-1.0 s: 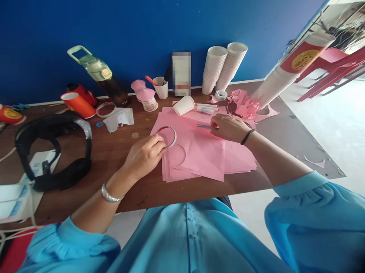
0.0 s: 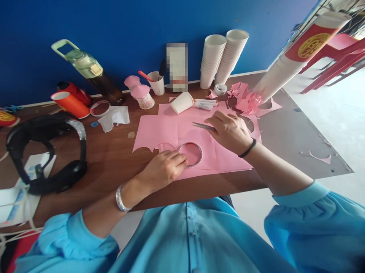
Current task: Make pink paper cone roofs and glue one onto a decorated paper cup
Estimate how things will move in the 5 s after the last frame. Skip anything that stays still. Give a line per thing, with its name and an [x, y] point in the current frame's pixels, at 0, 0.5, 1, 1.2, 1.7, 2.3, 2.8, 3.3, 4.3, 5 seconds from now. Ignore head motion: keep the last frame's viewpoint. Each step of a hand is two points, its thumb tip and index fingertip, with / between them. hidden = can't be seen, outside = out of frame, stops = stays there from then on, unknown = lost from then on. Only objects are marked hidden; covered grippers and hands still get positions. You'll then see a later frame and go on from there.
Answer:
thin white ring (tape roll): [190, 154] [190, 154] [198, 148] [196, 153] [191, 156] [189, 156] [188, 155] [188, 155] [188, 155] [189, 152]
black-handled scissors: [210, 129] [202, 164] [204, 162] [202, 167] [199, 170] [199, 169] [203, 178] [202, 178] [197, 188] [206, 181]
left hand: [183, 162]/[185, 164] [169, 163]/[169, 162] [168, 165]/[168, 169] [169, 164]/[171, 167] [167, 166]/[170, 169] [167, 166]/[169, 168] [166, 163]/[172, 162] [167, 162]/[171, 163] [168, 165]/[170, 166] [179, 158]/[180, 163]
right hand: [209, 126]/[207, 124] [202, 160]/[202, 160] [209, 157]/[205, 161] [208, 160]/[204, 163] [203, 162]/[203, 168] [205, 160]/[203, 164] [206, 171]/[208, 175] [204, 170]/[206, 175] [202, 180]/[197, 177] [211, 175]/[206, 175]

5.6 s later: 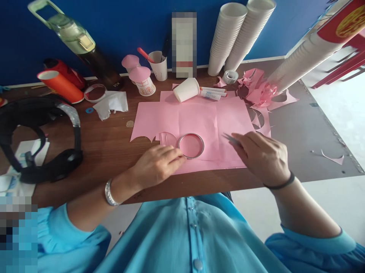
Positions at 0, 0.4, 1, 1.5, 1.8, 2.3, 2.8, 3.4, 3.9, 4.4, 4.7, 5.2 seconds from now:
black-handled scissors: [237, 143] [239, 128] [245, 132] stops
left hand: [180, 161]/[185, 162] [190, 180]/[194, 179] [181, 163]/[181, 160] [180, 162]/[180, 161] [180, 161]/[179, 161] [180, 161]/[179, 161] [179, 162]/[179, 163] [179, 162]/[179, 162] [179, 161]/[178, 163] [176, 161]/[186, 154] [180, 159]/[183, 152] [196, 155]/[195, 137]
right hand: [232, 143]/[232, 138] [234, 129]/[232, 123] [202, 149]/[199, 154] [203, 150]/[201, 156] [204, 150]/[201, 156] [203, 150]/[201, 156] [203, 151]/[200, 155] [203, 150]/[199, 155] [204, 150]/[199, 156] [202, 152]/[200, 156] [203, 151]/[201, 156] [199, 153]/[202, 157]

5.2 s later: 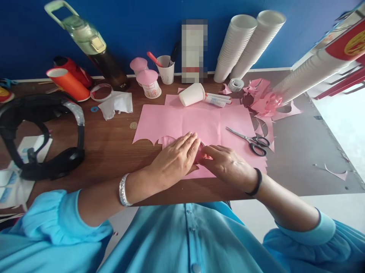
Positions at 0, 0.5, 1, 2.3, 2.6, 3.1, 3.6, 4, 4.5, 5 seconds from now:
white marker with orange end: [218, 98] [218, 98] [220, 100] [224, 112] [217, 119] [210, 127] [213, 134] [222, 122] [238, 117] [236, 118]
orange marker cap: hidden hidden hidden [217, 98] [207, 106] [193, 117] [188, 143] [177, 140] [171, 144] [165, 148]
left hand: [198, 161]/[199, 142] [199, 157]/[199, 147] [194, 158]/[197, 149] [199, 162]/[200, 151] [200, 161]/[202, 147] [193, 140]/[198, 134] [197, 146]/[193, 141] [182, 143]/[178, 142] [173, 149]/[174, 148] [195, 170]/[201, 162]
right hand: [202, 159]/[204, 163] [206, 157]/[204, 159] [226, 105]/[221, 104] [227, 124]/[229, 124] [221, 130]/[222, 129] [217, 134]/[218, 132] [222, 133]/[218, 130] [240, 116]/[235, 118] [246, 110]/[242, 114] [247, 109]/[242, 115]

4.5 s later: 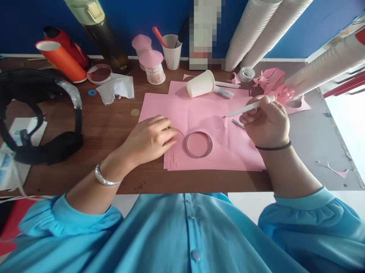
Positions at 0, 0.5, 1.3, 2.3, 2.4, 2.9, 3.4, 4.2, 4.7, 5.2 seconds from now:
white marker with orange end: [250, 107] [248, 108] [233, 112] [237, 112] [238, 112] [218, 114] [187, 113] [188, 114] [213, 111] [235, 121]
left hand: [177, 139]/[178, 138] [198, 161]/[205, 153] [214, 181]/[218, 145] [210, 185]/[216, 147] [211, 192]/[219, 149] [213, 195]/[216, 146] [213, 193]/[217, 145] [213, 191]/[217, 145] [210, 188]/[219, 145] [211, 185]/[224, 143]
right hand: [260, 98]/[254, 104] [262, 98]/[253, 105] [245, 104]/[242, 109] [250, 102]/[243, 109] [249, 103]/[244, 109] [227, 108]/[227, 114] [186, 107]/[192, 112] [184, 111]/[191, 116] [207, 107]/[211, 113] [226, 117]/[226, 121]

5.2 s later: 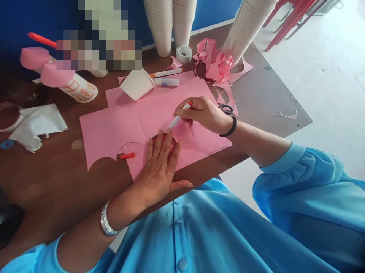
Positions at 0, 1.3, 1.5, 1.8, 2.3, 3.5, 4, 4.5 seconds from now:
thin white ring (tape roll): [164, 146] [164, 149] [164, 149] [164, 148] [164, 150] hidden [161, 156] hidden
white marker with orange end: [179, 116] [191, 173] [190, 176] [215, 168] [184, 153] [177, 215] [138, 187] [143, 178]
left hand: [191, 183]/[184, 140] [193, 180]/[178, 137] [191, 177]/[177, 137] [189, 176]/[178, 137] [179, 172]/[178, 137] unknown
right hand: [173, 113]/[177, 117] [197, 181]/[184, 178] [194, 186]/[181, 181] [215, 176]/[205, 172] [184, 167]/[176, 166] [179, 221]/[171, 223] [137, 200]/[134, 189] [144, 183]/[140, 177]

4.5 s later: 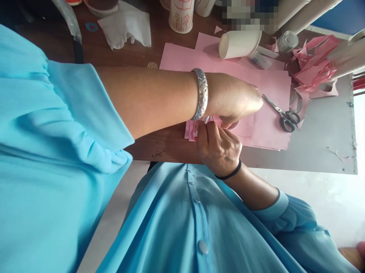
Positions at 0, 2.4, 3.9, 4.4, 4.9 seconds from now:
thin white ring (tape roll): hidden hidden [228, 113] [235, 111] [208, 54]
white marker with orange end: [202, 125] [245, 146] [292, 58] [287, 65] [301, 61]
right hand: [204, 129]/[197, 124] [244, 152]/[237, 148] [288, 65]/[280, 59] [284, 75]/[279, 64] [297, 72]/[290, 61]

